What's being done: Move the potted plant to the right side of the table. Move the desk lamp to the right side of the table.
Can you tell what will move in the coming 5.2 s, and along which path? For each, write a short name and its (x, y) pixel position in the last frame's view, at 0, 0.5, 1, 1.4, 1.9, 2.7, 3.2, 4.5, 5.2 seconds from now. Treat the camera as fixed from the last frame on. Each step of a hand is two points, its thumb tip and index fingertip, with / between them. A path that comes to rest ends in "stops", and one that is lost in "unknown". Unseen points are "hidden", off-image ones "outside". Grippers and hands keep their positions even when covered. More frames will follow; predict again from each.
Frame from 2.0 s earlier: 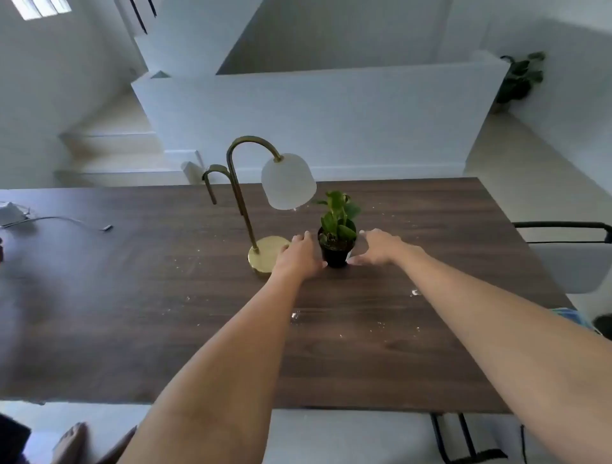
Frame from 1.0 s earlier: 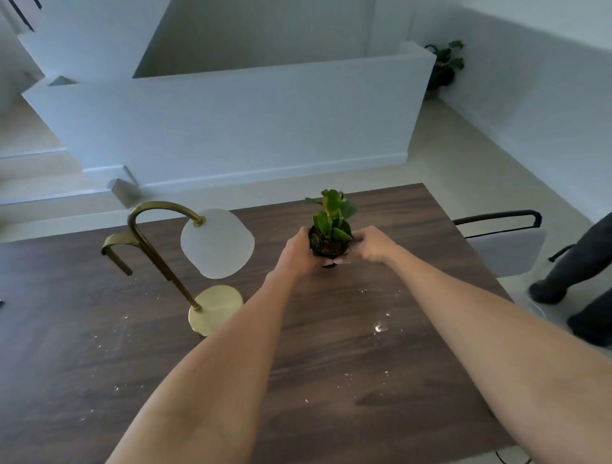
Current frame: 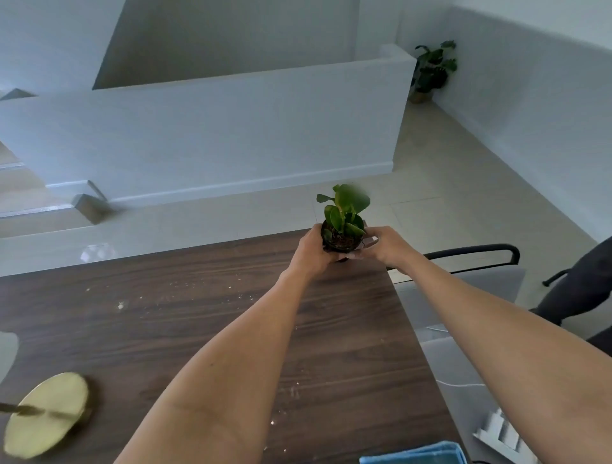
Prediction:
brass desk lamp with white shade: (29, 411) (29, 411) (29, 411) (29, 411) (29, 411) (29, 411) (29, 411) outside (126, 244)
left hand: (347, 256)/(327, 230) (354, 253)/(335, 230) (331, 260)/(311, 235) (291, 278)/(267, 244) (78, 326)/(51, 246) outside outside outside (20, 195)/(21, 225)
right hand: (346, 256)/(348, 240) (354, 252)/(358, 239) (366, 269)/(377, 237) (328, 290)/(353, 244) (164, 360)/(206, 283) (31, 420)/(73, 317) (10, 454)/(53, 358) (8, 460)/(76, 359) (154, 341)/(197, 267)

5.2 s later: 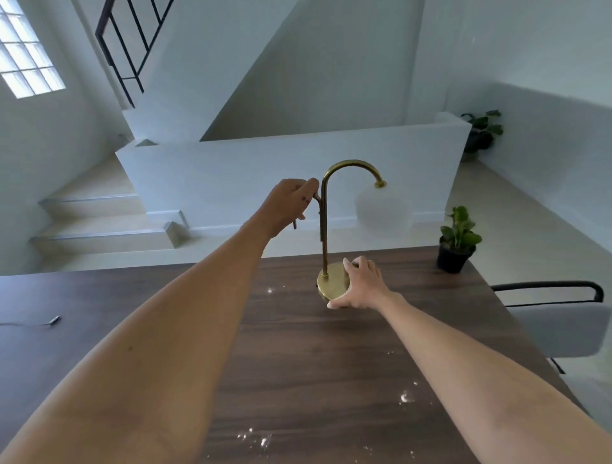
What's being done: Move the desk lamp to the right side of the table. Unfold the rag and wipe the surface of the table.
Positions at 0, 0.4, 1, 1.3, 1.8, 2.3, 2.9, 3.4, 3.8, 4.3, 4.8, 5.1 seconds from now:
brass desk lamp with white shade: (324, 230) (375, 207) (397, 212) (399, 215) (399, 217) (401, 217) stops
teal cleaning rag: (535, 451) (535, 451) (535, 451) (535, 451) (535, 451) (535, 451) (535, 451) (535, 451) (535, 451) (532, 453) (546, 447) (555, 396)
left hand: (313, 186)/(309, 202) (367, 162)/(365, 181) (388, 174)/(388, 186) (390, 179)/(391, 189) (392, 181)/(394, 192) (392, 183)/(388, 190) (408, 261)/(388, 240) (489, 329)/(458, 301) (530, 407)/(501, 379) (546, 443)/(530, 413) (588, 432)/(562, 411) (609, 379)/(580, 383)
right hand: (326, 304)/(347, 258) (375, 279)/(389, 238) (399, 276)/(407, 238) (401, 276)/(408, 241) (399, 279)/(405, 244) (409, 281)/(415, 251) (439, 293)/(445, 275) (531, 359)/(532, 335) (574, 427)/(570, 418) (584, 441)/(579, 431) (594, 402)/(598, 404) (610, 340)/(601, 343)

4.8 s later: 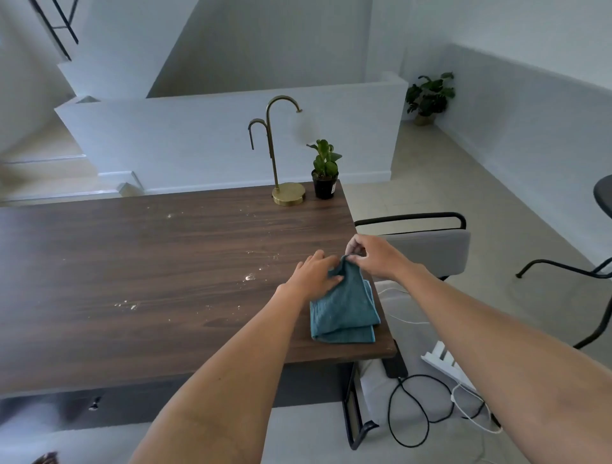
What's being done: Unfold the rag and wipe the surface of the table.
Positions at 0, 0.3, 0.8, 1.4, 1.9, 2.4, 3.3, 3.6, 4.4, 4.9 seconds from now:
teal cleaning rag: (344, 304) (344, 266) (331, 207) (328, 205) (332, 295) (321, 306) (319, 303) (313, 303) (304, 289) (256, 284)
left hand: (341, 277)/(336, 269) (341, 234)/(327, 239) (308, 179)/(293, 186) (285, 166)/(275, 169) (282, 234)/(274, 236) (272, 248)/(272, 249) (212, 273)/(201, 258) (196, 273)/(187, 258) (196, 270)/(185, 254) (186, 266)/(183, 248)
right hand: (350, 259)/(349, 258) (352, 212)/(348, 215) (379, 142)/(375, 142) (386, 153)/(382, 155) (365, 237)/(358, 244) (360, 243)/(360, 245) (299, 281)/(314, 262) (272, 289)/(298, 266) (268, 280)/(286, 257) (219, 269)/(237, 252)

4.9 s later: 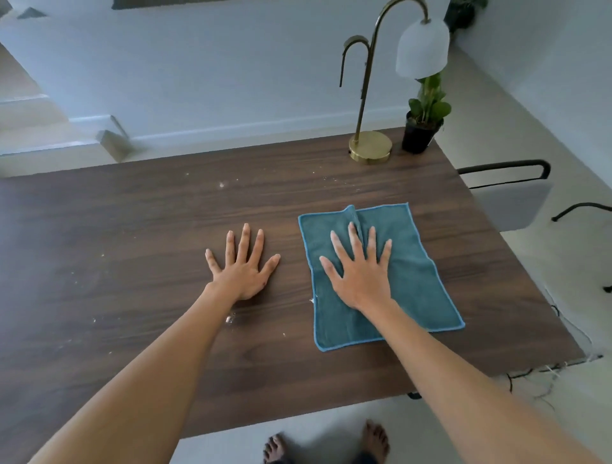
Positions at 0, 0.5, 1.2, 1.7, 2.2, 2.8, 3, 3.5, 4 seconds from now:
teal cleaning rag: (373, 276) (394, 264) (369, 279) (402, 298) (373, 344) (347, 346) (403, 338) (357, 345) (376, 297)
left hand: (276, 257)/(260, 232) (268, 268)/(249, 244) (263, 274)/(247, 249) (258, 272)/(242, 248) (254, 272)/(241, 248) stops
right hand: (325, 260)/(336, 234) (347, 242)/(367, 220) (315, 264)/(333, 236) (362, 284)/(377, 250) (331, 342)/(338, 298) (296, 354)/(307, 308) (369, 360)/(373, 312) (311, 361)/(317, 314) (317, 293)/(336, 260)

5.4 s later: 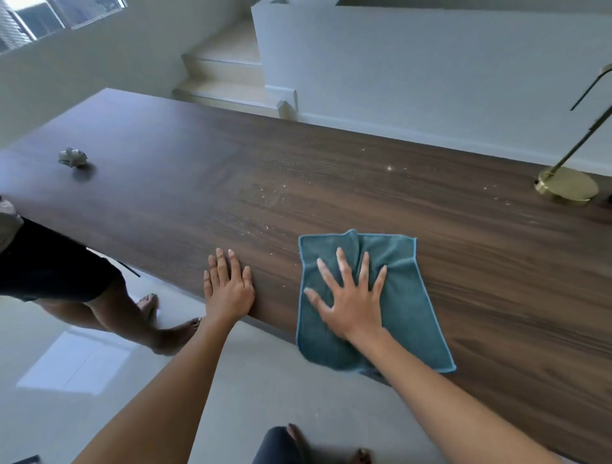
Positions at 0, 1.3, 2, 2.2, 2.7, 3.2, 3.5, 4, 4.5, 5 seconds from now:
teal cleaning rag: (367, 300) (332, 295) (334, 288) (311, 246) (299, 268) (332, 245) (288, 241) (357, 239) (318, 186) (352, 205)
left hand: (245, 267)/(229, 250) (241, 254)/(230, 236) (239, 254)/(225, 237) (236, 250)/(219, 234) (234, 243)/(221, 230) (243, 232)/(227, 220) (246, 225)/(234, 213) (265, 214)/(255, 198) (278, 205)/(266, 190) (302, 194)/(283, 180)
right hand: (311, 291)/(323, 262) (278, 291)/(288, 262) (279, 281)/(294, 252) (268, 239)/(278, 218) (252, 268)/(253, 245) (302, 231)/(317, 213) (249, 235)/(253, 215) (328, 225)/(344, 207) (292, 175)/(297, 162) (323, 191)/(334, 175)

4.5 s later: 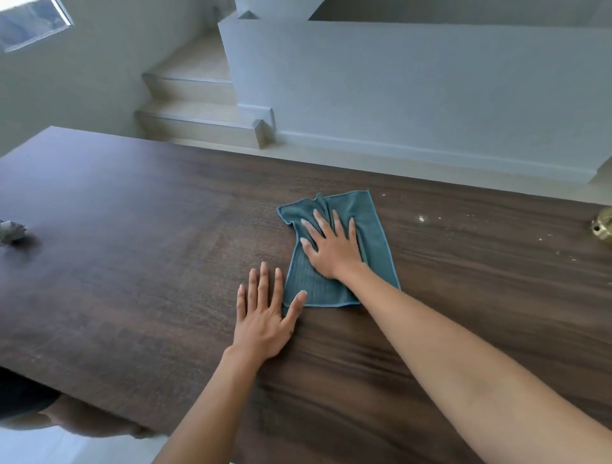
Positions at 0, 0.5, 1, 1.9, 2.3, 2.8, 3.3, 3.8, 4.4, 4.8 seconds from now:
teal cleaning rag: (338, 249) (388, 275) (414, 234) (409, 275) (398, 242) (449, 215) (393, 215) (419, 286) (479, 327) (552, 313)
left hand: (301, 296)/(276, 266) (326, 271)/(295, 248) (324, 263)/(300, 243) (314, 260)/(300, 243) (325, 253)/(317, 237) (339, 247)/(315, 232) (338, 248)/(316, 233) (347, 250)/(320, 235) (382, 269)/(360, 251) (435, 275)/(416, 246)
right hand: (305, 238)/(307, 219) (350, 260)/(358, 235) (379, 222)/(387, 203) (370, 270)/(371, 240) (356, 233)/(361, 210) (420, 192)/(433, 177) (370, 203)/(370, 185) (382, 274)/(385, 246) (434, 318)/(434, 282) (494, 281)/(507, 256)

